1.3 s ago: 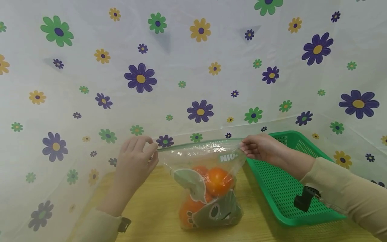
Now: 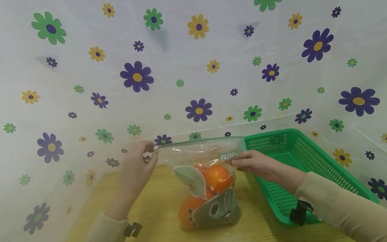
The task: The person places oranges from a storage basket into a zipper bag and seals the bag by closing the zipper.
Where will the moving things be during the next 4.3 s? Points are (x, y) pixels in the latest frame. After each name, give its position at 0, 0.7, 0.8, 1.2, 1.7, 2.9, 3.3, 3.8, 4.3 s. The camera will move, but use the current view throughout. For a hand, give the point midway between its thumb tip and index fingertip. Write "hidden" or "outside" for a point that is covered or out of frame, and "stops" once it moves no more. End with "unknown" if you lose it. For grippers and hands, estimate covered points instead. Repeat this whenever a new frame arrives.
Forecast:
clear zipper bag of oranges with a green monster print: (206, 184) (207, 182) (207, 182) (207, 182) (208, 180) (211, 194) (212, 198) stops
left hand: (153, 147) (172, 162) (174, 164) (180, 170) (178, 173) (180, 179) (189, 183) (187, 179) (188, 174)
right hand: (220, 160) (218, 158) (218, 158) (220, 156) (219, 154) (220, 160) (221, 164) (217, 166) (212, 173)

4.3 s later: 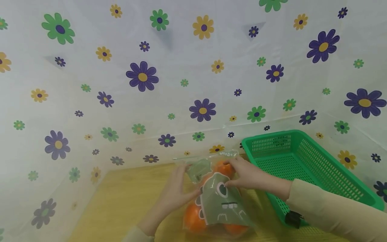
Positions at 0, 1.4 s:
right hand: (215, 173) (214, 182)

